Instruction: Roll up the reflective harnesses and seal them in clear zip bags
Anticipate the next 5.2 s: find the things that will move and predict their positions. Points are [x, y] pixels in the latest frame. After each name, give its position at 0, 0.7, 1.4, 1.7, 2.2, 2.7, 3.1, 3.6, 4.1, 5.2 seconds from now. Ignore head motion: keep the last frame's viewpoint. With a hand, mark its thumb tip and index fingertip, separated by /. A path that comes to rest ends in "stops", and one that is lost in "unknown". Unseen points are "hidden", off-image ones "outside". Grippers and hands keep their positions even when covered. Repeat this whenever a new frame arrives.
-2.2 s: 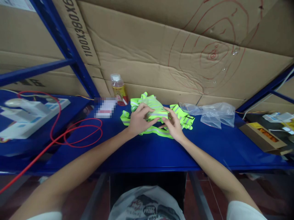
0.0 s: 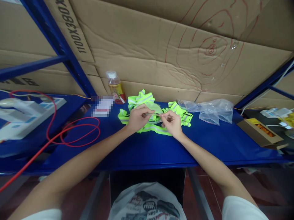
clear zip bag with rolled harness: [153, 112] [154, 113] [159, 123] [155, 128] [155, 130] [155, 129] [155, 131] [153, 132] [155, 135] [154, 140]
left hand: [153, 113]/[154, 114] [155, 115]/[156, 114] [158, 117]/[157, 115] [154, 105]/[151, 111] [150, 118]/[149, 116] [149, 114]/[146, 118] [148, 112]/[146, 116] [148, 112]/[145, 115] [152, 117]/[146, 121] [153, 121]/[147, 122]
right hand: [158, 116]/[161, 118] [158, 118]/[158, 114] [167, 115]/[164, 117] [158, 126]/[158, 117] [164, 115]/[164, 123] [164, 114]/[162, 114] [166, 112]/[165, 115] [163, 115]/[165, 116] [162, 118]/[164, 118] [159, 122]/[161, 123]

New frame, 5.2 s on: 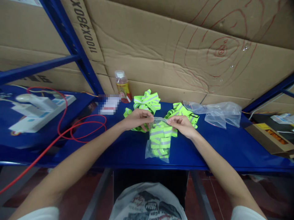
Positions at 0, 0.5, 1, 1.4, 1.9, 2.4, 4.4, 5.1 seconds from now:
clear zip bag with rolled harness: [159, 141] [160, 144] [159, 147] [159, 147] [157, 138] [157, 132] [157, 128] [157, 141]
left hand: [159, 121]/[153, 122] [162, 126]/[155, 126] [163, 128]/[157, 129] [161, 127]/[156, 130] [159, 127]/[157, 128] [157, 128]/[154, 129] [157, 126]/[152, 127] [156, 125]/[154, 128]
right hand: [165, 122]/[166, 123] [162, 127]/[165, 126] [160, 128]/[163, 127] [159, 129]/[162, 128] [157, 127]/[160, 128] [158, 128]/[160, 128] [160, 129]/[165, 130] [157, 128]/[160, 130]

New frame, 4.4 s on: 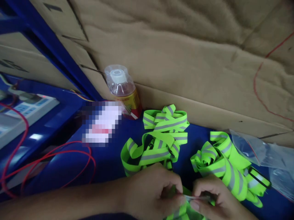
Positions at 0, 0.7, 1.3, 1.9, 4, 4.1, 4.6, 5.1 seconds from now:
clear zip bag with rolled harness: [184, 211] outside outside outside hidden outside outside outside
neon reflective harness with black buckles: [228, 167] [228, 167] [228, 167] [228, 167] [228, 167] [228, 167] [205, 165] [203, 163]
left hand: [185, 215]/[173, 209] [182, 202]/[176, 204] [181, 219]/[168, 195] outside/[155, 205] [173, 185]/[164, 183] stops
right hand: [189, 212]/[198, 212] [184, 210]/[187, 205] outside/[193, 204] outside/[205, 216] unknown

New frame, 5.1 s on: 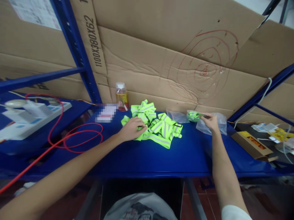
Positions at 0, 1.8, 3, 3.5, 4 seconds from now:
neon reflective harness with black buckles: [165, 126] [164, 126] [164, 123] [173, 117] [164, 117]
left hand: [146, 127]/[144, 131] [147, 128]/[146, 131] [157, 135]/[155, 121] [172, 126]/[172, 117] [164, 111]/[165, 105]
right hand: [197, 116]/[199, 115] [192, 109]/[193, 107] [168, 118]/[169, 114] [179, 114]/[181, 114] [177, 116]/[168, 118]

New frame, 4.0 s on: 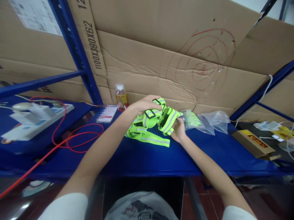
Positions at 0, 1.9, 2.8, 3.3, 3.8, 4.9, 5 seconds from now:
neon reflective harness with black buckles: [163, 117] [152, 121] [165, 121] [183, 97] [163, 100] [153, 134] [153, 135]
right hand: [175, 115]/[167, 117] [171, 126]/[174, 112] [191, 89]/[193, 88] [289, 60]/[288, 37] [248, 54]/[250, 36] [187, 153]/[182, 141] [189, 149]/[185, 147]

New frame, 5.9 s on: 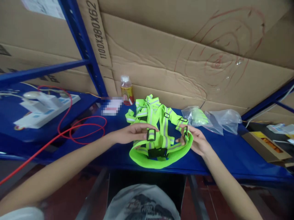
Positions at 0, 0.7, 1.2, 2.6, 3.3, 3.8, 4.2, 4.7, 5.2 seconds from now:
neon reflective harness with black buckles: [160, 137] [161, 142] [163, 144] [163, 144] [165, 142] [164, 139] [165, 140] stops
left hand: [150, 138]/[158, 133] [164, 155]/[163, 153] [164, 156]/[161, 157] [156, 165]/[157, 159] [159, 176]/[153, 158] [157, 158]/[156, 152] [160, 167]/[159, 154] [158, 160]/[163, 153] [163, 167]/[164, 155]
right hand: [188, 135]/[180, 127] [185, 150]/[170, 139] [176, 151]/[179, 140] [170, 165]/[175, 158] [181, 153]/[184, 145] [179, 149]/[180, 137] [176, 156]/[180, 143] [184, 158]/[183, 147] [179, 163]/[190, 150]

